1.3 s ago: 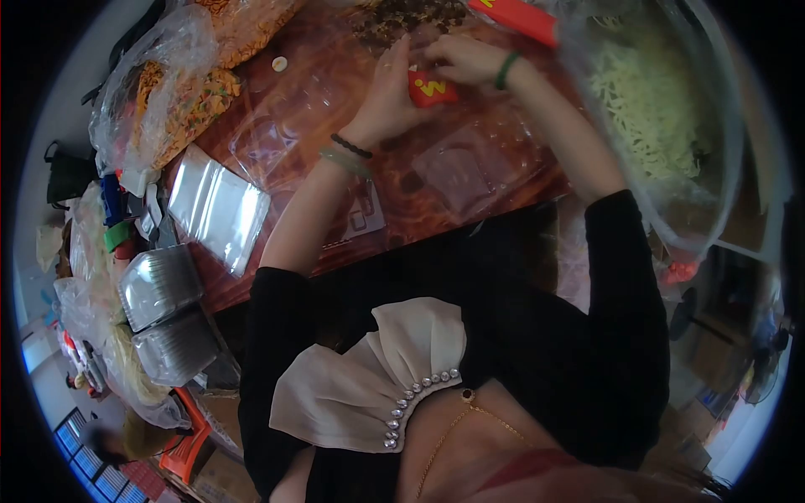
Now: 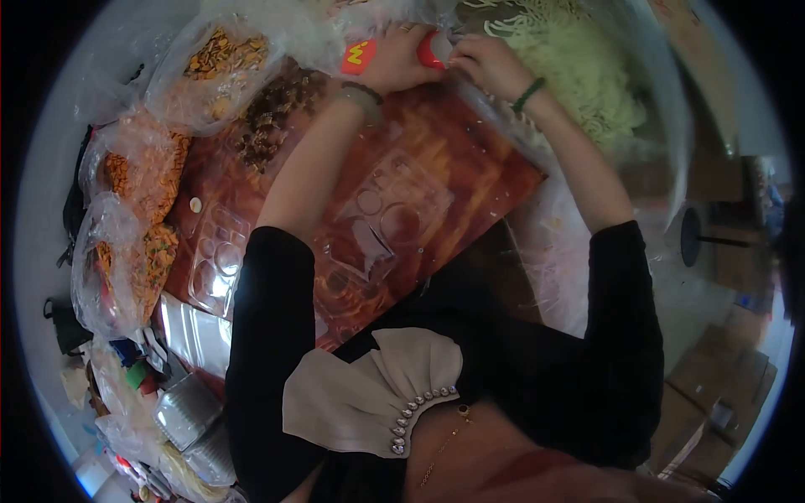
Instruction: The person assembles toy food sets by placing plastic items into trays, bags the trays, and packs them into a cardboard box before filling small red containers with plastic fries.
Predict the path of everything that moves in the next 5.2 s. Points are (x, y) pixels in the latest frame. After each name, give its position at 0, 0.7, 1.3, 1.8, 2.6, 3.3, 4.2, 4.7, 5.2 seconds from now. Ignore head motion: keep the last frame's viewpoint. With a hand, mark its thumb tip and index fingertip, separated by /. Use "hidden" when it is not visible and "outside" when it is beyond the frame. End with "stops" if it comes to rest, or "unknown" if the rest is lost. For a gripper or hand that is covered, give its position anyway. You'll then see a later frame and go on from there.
red toy fry carton: (439, 49) (480, 38) (503, 64) (507, 87) (508, 100) (527, 97) (512, 73) (509, 73) (506, 74)
stack of red fry cartons: (387, 54) (395, 51) (404, 59) stops
bunch of pale plastic fries: hidden hidden hidden hidden (542, 65) (538, 53) (517, 43) stops
left hand: (441, 73)/(433, 28) (450, 67)/(439, 24) (490, 61)/(488, 55) (492, 85)/(490, 77) (499, 99)/(497, 92) (524, 96)/(517, 88) (517, 80)/(509, 63) stops
right hand: (455, 59)/(457, 55) (498, 59)/(501, 52) (556, 100)/(567, 79) (556, 109)/(558, 78) (526, 90)/(530, 76) (528, 70)/(525, 54) (525, 61)/(515, 46) (538, 57)/(530, 42) (529, 56)/(515, 44)

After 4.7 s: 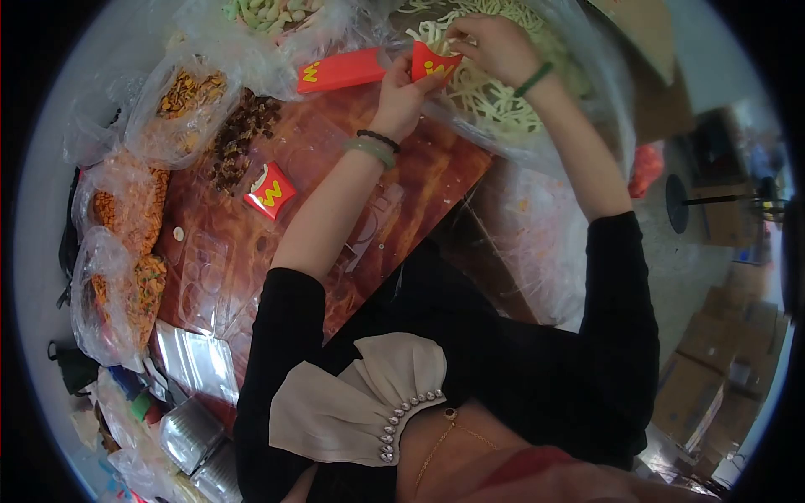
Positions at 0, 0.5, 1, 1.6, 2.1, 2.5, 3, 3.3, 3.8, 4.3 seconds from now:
red toy fry carton: (434, 64) (431, 66) (428, 70) (442, 87) (431, 91) (400, 103) (313, 172) (288, 212) (298, 236) (318, 256)
bunch of pale plastic fries: (433, 35) (429, 32) (429, 46) (444, 58) (437, 69) (397, 84) (289, 160) (292, 184) (297, 217) (303, 244)
left hand: (440, 71)/(430, 54) (439, 73)/(431, 56) (429, 77)/(425, 52) (442, 98)/(443, 73) (432, 102)/(429, 77) (406, 118)/(401, 93) (327, 184)/(316, 162) (297, 223)/(287, 200) (311, 261)/(268, 233) (340, 280)/(262, 257)
right hand: (458, 43)/(448, 31) (448, 44)/(433, 37) (469, 38)/(470, 47) (458, 30)/(454, 18) (444, 57)/(434, 40) (405, 84)/(403, 71) (314, 171)/(298, 163) (268, 216)/(252, 200) (292, 234)/(283, 226) (315, 204)/(305, 189)

